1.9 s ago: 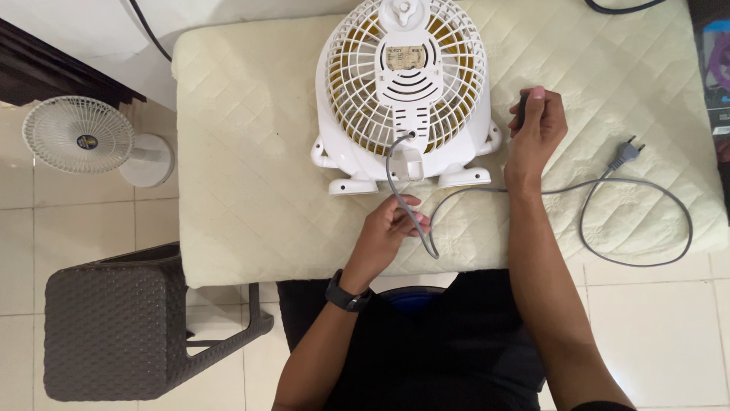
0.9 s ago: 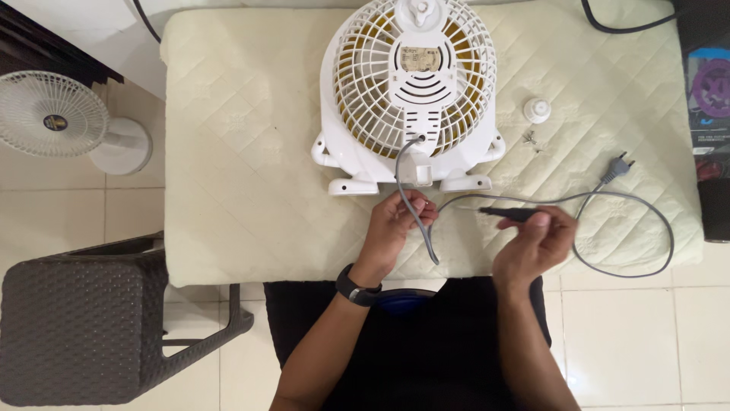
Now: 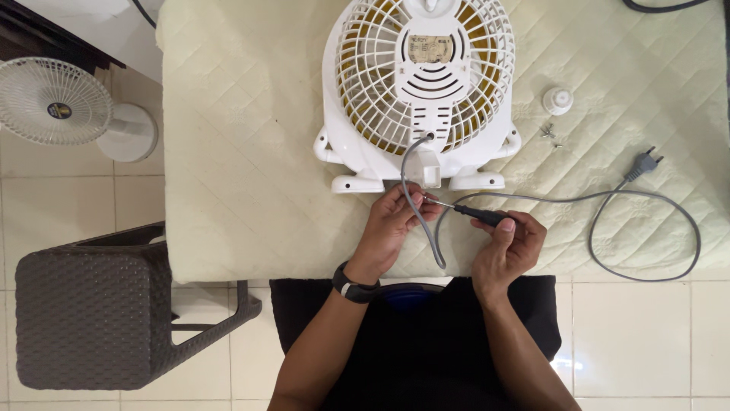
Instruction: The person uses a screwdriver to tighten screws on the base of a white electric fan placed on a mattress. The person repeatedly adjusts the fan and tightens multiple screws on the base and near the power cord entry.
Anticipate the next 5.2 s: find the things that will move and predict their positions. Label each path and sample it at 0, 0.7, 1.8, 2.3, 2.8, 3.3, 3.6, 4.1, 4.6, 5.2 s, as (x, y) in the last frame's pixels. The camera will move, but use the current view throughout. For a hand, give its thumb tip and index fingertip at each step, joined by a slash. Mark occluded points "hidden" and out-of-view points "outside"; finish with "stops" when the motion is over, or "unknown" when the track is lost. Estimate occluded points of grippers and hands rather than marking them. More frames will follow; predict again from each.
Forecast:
black-handled screwdriver: (479, 215) (471, 218) (480, 210) (472, 194) (477, 176) (468, 176) (457, 166) (450, 168) (453, 154) (450, 164)
small metal screw: (423, 198) (421, 194) (443, 178) hidden hidden hidden hidden hidden hidden hidden
left hand: (419, 196)/(424, 194) (419, 194)/(425, 192) (434, 181)/(442, 181) (435, 184)/(443, 180) (438, 188)/(448, 180) (438, 187)/(448, 180) (437, 188)/(448, 180) (405, 208)/(417, 200) (429, 200)/(441, 177) (461, 189)/(476, 151)
right hand: (509, 222)/(515, 213) (487, 227)/(503, 221) (488, 222)/(512, 216) (478, 202)/(500, 194) (486, 182)/(500, 165) (472, 179)/(485, 160) (460, 168)/(464, 144) (455, 177)/(445, 142) (449, 168)/(450, 139) (451, 175)/(444, 145)

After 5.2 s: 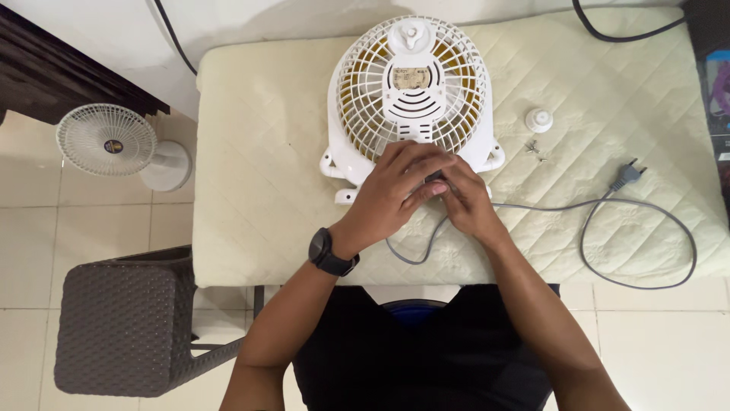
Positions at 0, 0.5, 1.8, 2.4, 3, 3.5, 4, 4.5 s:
left hand: (443, 192)/(452, 159) (440, 180)/(444, 155) (440, 185)/(448, 166) (435, 185)/(451, 162) (428, 192)/(441, 172) (439, 257)/(445, 232) (396, 212)/(402, 165) (447, 176)/(436, 160)
right hand: (440, 186)/(431, 159) (436, 180)/(434, 157) (432, 185)/(431, 170) (433, 185)/(433, 172) (441, 184)/(437, 167) (432, 185)/(434, 169) (433, 184)/(431, 167) (433, 188)/(434, 177)

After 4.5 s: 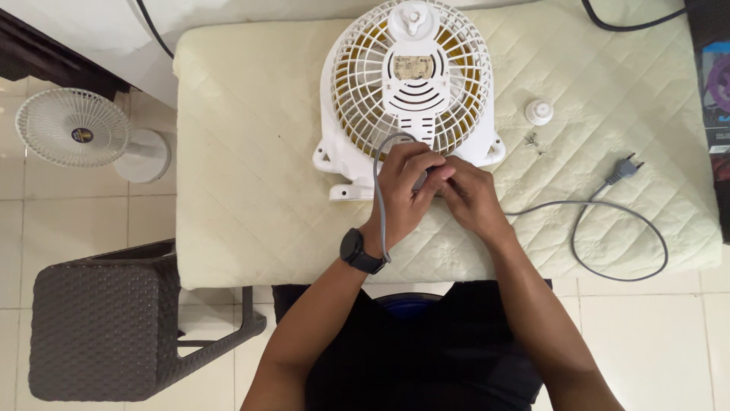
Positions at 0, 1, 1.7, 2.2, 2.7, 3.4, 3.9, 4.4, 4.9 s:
white electric fan with yellow blades and grey cord: (409, 97) (409, 97) (409, 97) (409, 97) (409, 97) (409, 97) (409, 97) (414, 92) (419, 79)
black-handled screwdriver: (437, 168) hidden hidden (446, 172) (430, 174) (437, 167) (453, 162) (448, 170) (452, 180)
left hand: (452, 173)/(441, 155) (443, 173)/(449, 159) (448, 177)/(453, 166) (438, 175)/(441, 160) (411, 180)/(414, 167) (419, 186)/(417, 158) (331, 171)/(328, 159) (329, 147)/(326, 134) (336, 87)/(351, 112)
right hand: (434, 183)/(436, 171) (508, 64)/(508, 91) (506, 73)/(504, 95) (449, 183)/(450, 164) (438, 188)/(427, 166) (432, 185)/(438, 162) (440, 173)/(446, 151) (438, 181)/(440, 151) (449, 191)/(447, 170)

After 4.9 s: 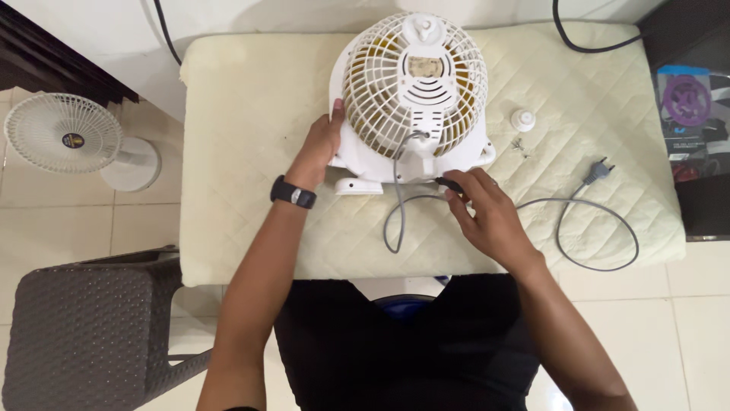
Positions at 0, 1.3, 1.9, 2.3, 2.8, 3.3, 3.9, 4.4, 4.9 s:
white electric fan with yellow blades and grey cord: (413, 96) (390, 67) (418, 56) stops
black-handled screwdriver: (451, 185) (439, 162) (445, 152) (444, 148) (445, 142) (442, 140) (450, 146) (442, 137) (448, 141)
left hand: (336, 100)/(348, 125) (317, 91)/(326, 85) (336, 57)/(349, 55) (331, 66)/(325, 47) (363, 108)/(357, 89) stops
right hand: (447, 194)/(446, 176) (434, 162)/(437, 148) (439, 150)/(446, 138) (439, 150)/(445, 131) (439, 143)/(441, 132) (440, 141)/(440, 138) (451, 135)/(449, 137) (439, 152)/(442, 136) (461, 130)/(449, 140)

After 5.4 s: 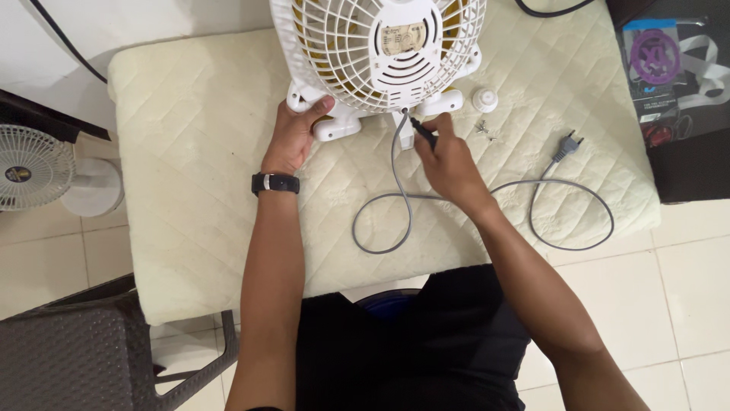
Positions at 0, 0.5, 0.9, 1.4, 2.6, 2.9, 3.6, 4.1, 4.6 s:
black-handled screwdriver: (423, 131) (422, 121) (428, 124) (425, 123) (416, 124) (420, 126) (422, 124) (416, 118) (417, 118)
right hand: (417, 137)/(428, 128) (427, 122)/(431, 123) (421, 136)/(423, 115) (436, 111)/(431, 126) (426, 145)/(428, 129) (418, 137)/(429, 127) (417, 131)/(429, 123) (424, 134)/(428, 124) (429, 117)/(419, 129)

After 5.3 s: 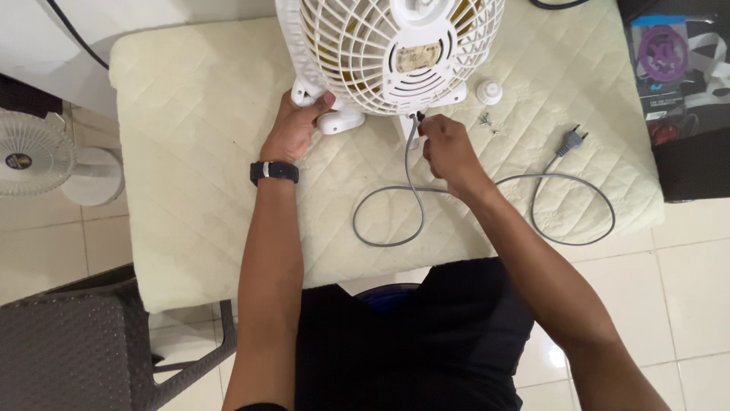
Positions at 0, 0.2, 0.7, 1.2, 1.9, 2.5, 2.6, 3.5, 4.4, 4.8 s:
white electric fan with yellow blades and grey cord: (392, 46) (386, 38) (382, 29) outside outside outside outside outside (387, 5) (384, 10)
black-handled screwdriver: (421, 118) (425, 128) (436, 124) (427, 125) (432, 115) (428, 112) (427, 114) (447, 143) (439, 137) (434, 130)
left hand: (331, 94)/(332, 79) (329, 91)/(330, 76) (331, 89)/(326, 69) (332, 83)/(329, 64) (333, 86)/(331, 68) (334, 88)/(328, 68) (334, 88)/(330, 70) (393, 114)/(408, 109) (393, 120)/(405, 117) (386, 104)/(396, 94)
right hand: (429, 120)/(422, 130) (428, 120)/(425, 133) (427, 128)/(432, 111) (421, 135)/(430, 110) (430, 121)/(432, 112) (433, 115)/(432, 118) (439, 112)/(428, 119) (453, 150)/(439, 136) (433, 141)/(441, 117) (430, 137)/(436, 112)

